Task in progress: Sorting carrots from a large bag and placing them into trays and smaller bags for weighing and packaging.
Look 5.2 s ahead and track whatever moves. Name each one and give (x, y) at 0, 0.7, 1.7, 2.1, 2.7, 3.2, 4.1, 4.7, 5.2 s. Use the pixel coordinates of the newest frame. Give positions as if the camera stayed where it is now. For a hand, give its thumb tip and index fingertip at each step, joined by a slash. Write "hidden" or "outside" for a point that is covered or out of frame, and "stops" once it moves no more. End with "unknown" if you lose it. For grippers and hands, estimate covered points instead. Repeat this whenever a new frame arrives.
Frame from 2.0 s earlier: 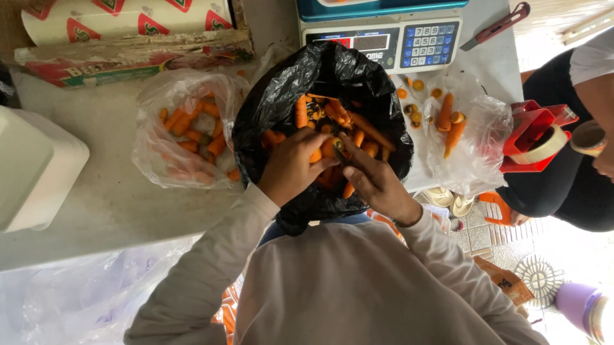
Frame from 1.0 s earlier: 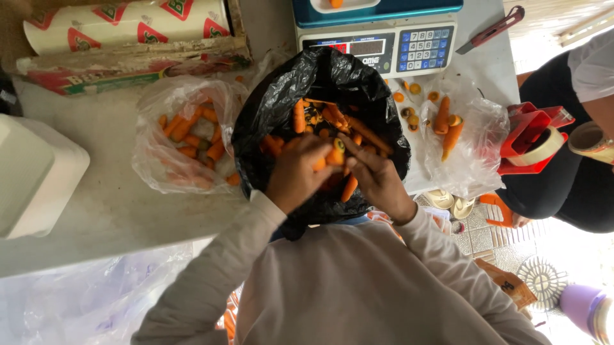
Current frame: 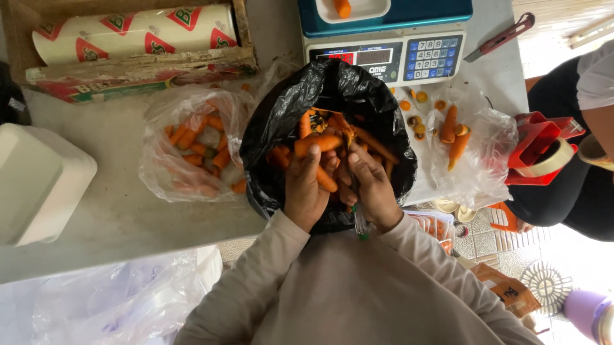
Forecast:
small knife with green handle: (356, 196) (343, 186) (340, 179) (340, 179) (340, 179) (340, 179) (359, 158) hidden hidden
plump tapered carrot: (318, 145) (324, 135) outside outside outside outside hidden hidden hidden
short thin carrot: (325, 179) (319, 174) outside outside outside outside stops
medium tapered carrot: hidden hidden hidden hidden hidden hidden (317, 139) (323, 156) (321, 159)
left hand: (316, 144)/(317, 140) (327, 140)/(315, 128) outside outside outside outside (305, 146)/(306, 137) (328, 165)/(338, 150) (325, 165)/(329, 152)
right hand: (354, 159)/(342, 141) (343, 157)/(341, 135) outside outside outside outside (358, 153)/(345, 128) (344, 181)/(333, 136) (336, 173)/(325, 141)

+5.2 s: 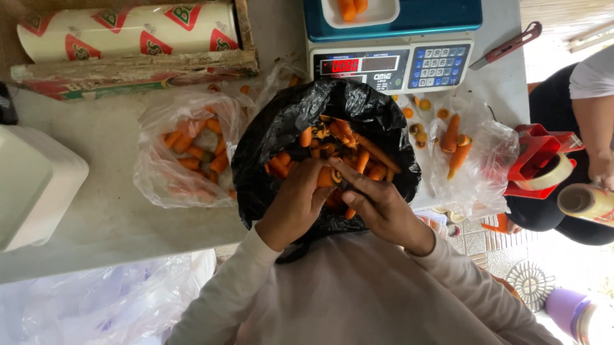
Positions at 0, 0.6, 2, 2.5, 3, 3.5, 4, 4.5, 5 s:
small knife with green handle: hidden (376, 213) hidden hidden hidden (383, 198) (369, 193) (352, 186) hidden
medium tapered carrot: (328, 176) (307, 162) outside hidden hidden hidden hidden hidden hidden
carrot with green stem end: hidden hidden hidden hidden hidden hidden (336, 156) (333, 170) (334, 172)
left hand: (332, 183)/(336, 169) (314, 164)/(306, 149) outside (324, 159)/(315, 170) (352, 191)/(352, 174) (335, 192)/(338, 173) (346, 168)/(343, 151) (338, 180)/(343, 156) (338, 179)/(341, 157)
right hand: (345, 193)/(334, 160) (374, 179)/(355, 146) (410, 155)/(385, 137) (368, 167)/(353, 152) (376, 170)/(361, 148) (383, 166)/(369, 143) (362, 185)/(356, 149) (358, 193)/(351, 155) (360, 183)/(348, 159)

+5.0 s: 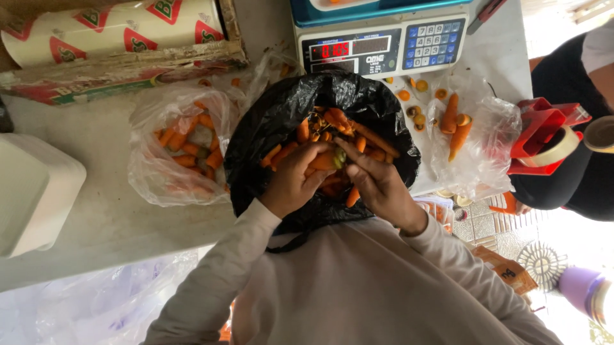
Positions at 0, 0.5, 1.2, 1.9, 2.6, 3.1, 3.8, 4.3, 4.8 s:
small knife with green handle: hidden hidden (344, 174) hidden hidden hidden hidden (363, 175) (368, 183)
carrot with green stem end: (327, 160) (322, 162) (314, 164) (301, 141) (321, 149) (303, 150) (324, 150) (310, 178) (309, 180)
long pointed carrot: hidden hidden hidden hidden hidden hidden (350, 143) (353, 153) (355, 158)
thick trimmed carrot: hidden hidden hidden (315, 139) (328, 141) (307, 139) (333, 140) (328, 161) (328, 166)
left hand: (332, 167)/(334, 144) (316, 169)/(317, 163) (338, 179)/(340, 151) (312, 152)/(314, 126) (327, 154)/(318, 137) (323, 151)/(305, 133) (351, 157)/(336, 136) (344, 164)/(341, 144) (339, 163)/(342, 150)
right hand: (354, 169)/(340, 145) (367, 155)/(351, 126) (357, 183)/(344, 144) (379, 149)/(365, 119) (382, 143)/(370, 109) (381, 149)/(366, 127) (389, 163)/(375, 130) (367, 189)/(361, 136) (370, 176)/(357, 146)

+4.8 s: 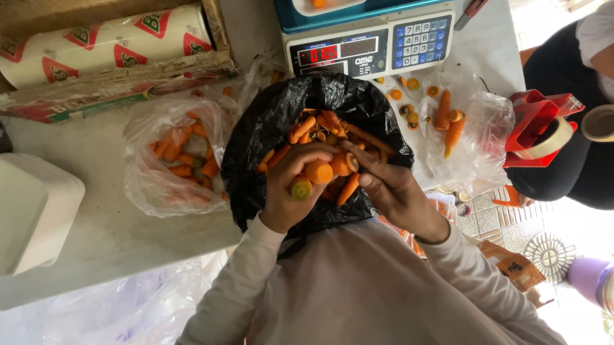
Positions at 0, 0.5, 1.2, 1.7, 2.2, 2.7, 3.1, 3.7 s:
small knife with green handle: (359, 187) (365, 194) (362, 195) (326, 179) stops
carrot with green stem end: (301, 187) (278, 169) (285, 175) (270, 140) (296, 122) (260, 129) (266, 123) (295, 5)
long pointed carrot: (344, 163) (301, 135) (309, 143) (316, 117) (393, 43) outside outside outside
thick trimmed carrot: (319, 172) (282, 150) (289, 156) (275, 119) (307, 98) (270, 103) (278, 98) outside
left hand: (330, 168)/(331, 156) (294, 144)/(289, 129) (301, 151)/(290, 130) (321, 115)/(300, 121) (344, 103)/(319, 80) (298, 102)/(278, 87) (305, 99)/(288, 83) (338, 5)/outside
right hand: (362, 180)/(348, 150) (369, 163)/(348, 133) (360, 148)/(345, 142) (347, 146)/(333, 145) (397, 40)/(385, 24) outside outside outside

